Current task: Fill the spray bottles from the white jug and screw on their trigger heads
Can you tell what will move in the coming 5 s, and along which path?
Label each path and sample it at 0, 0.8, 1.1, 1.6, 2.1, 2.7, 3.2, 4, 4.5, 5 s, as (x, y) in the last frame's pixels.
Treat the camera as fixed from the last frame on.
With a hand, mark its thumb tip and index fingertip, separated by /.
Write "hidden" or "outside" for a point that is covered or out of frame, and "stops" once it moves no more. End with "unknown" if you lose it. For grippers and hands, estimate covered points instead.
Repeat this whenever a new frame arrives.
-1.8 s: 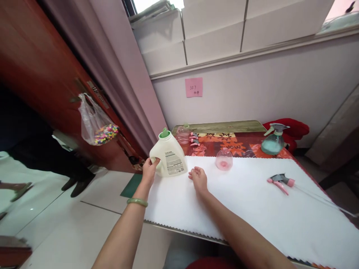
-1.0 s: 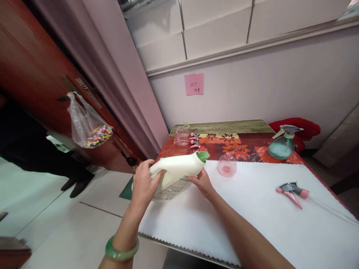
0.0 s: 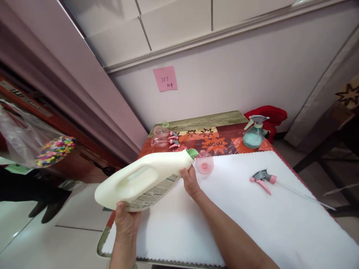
white jug with green spout: (145, 182) (142, 176) (141, 175) (141, 174) (142, 173) (142, 173) (140, 173) stops
left hand: (121, 198)/(127, 180) (125, 189)/(123, 177) (125, 186)/(123, 177) (126, 186)/(123, 177) (129, 184)/(125, 176) (130, 183)/(125, 175) (129, 183)/(124, 176) stops
right hand: (182, 166)/(176, 158) (186, 162)/(182, 154) (187, 161)/(182, 153) (189, 161)/(183, 155) (189, 161)/(185, 159) (189, 161)/(186, 160) (189, 161)/(185, 158) stops

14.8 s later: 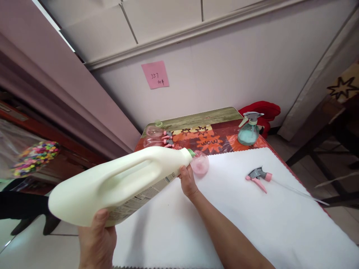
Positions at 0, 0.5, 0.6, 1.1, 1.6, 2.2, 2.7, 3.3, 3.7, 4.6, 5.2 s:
left hand: (110, 201)/(97, 188) (110, 199)/(101, 191) (110, 200)/(101, 191) (111, 200)/(101, 190) (114, 199)/(102, 188) (115, 200)/(103, 190) (111, 200)/(99, 187) (111, 199)/(101, 185) (112, 198)/(100, 185) (115, 196)/(107, 186) (114, 198)/(104, 188)

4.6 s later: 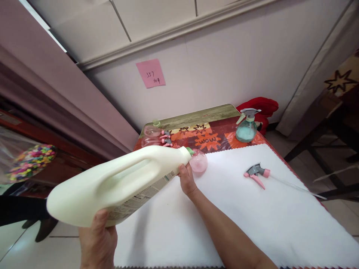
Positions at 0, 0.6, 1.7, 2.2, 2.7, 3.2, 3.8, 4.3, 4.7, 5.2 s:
left hand: (111, 199)/(103, 189) (110, 200)/(100, 190) (111, 201)/(99, 190) (107, 202)/(99, 190) (111, 201)/(97, 188) (110, 203)/(94, 187) (113, 203)/(93, 186) (112, 204)/(94, 189) stops

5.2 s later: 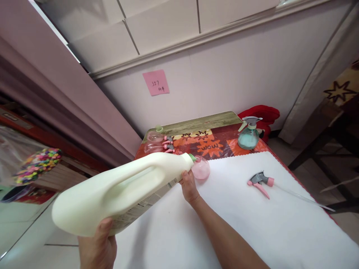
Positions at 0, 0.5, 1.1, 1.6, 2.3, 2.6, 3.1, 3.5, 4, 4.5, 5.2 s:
white jug with green spout: (123, 194) (123, 193) (124, 193) (136, 188) (120, 182) (124, 185) stops
clear pink spray bottle body: (201, 170) (201, 170) (201, 170) (201, 170) (201, 170) (201, 170) (201, 170) (199, 167) (199, 184) (174, 211) (153, 218)
pink and grey trigger head with tube: (260, 179) (260, 179) (260, 179) (260, 179) (260, 179) (260, 179) (260, 179) (260, 178) (322, 110) (207, 105) (146, 176)
left hand: (117, 210)/(101, 194) (115, 211)/(101, 193) (115, 211)/(99, 192) (100, 223)/(116, 194) (122, 242)/(133, 232) (133, 247)/(140, 235) (181, 212)/(177, 200) (212, 182)/(192, 163) (210, 204)/(189, 178) (183, 242)/(158, 211) (115, 239)/(148, 211)
right hand: (183, 171)/(176, 165) (183, 170)/(176, 165) (182, 171)/(175, 166) (174, 171)/(176, 158) (89, 202)/(103, 167) (101, 208)/(115, 167) (263, 184)/(268, 183) (260, 183)/(268, 184) (303, 129)/(282, 134) unknown

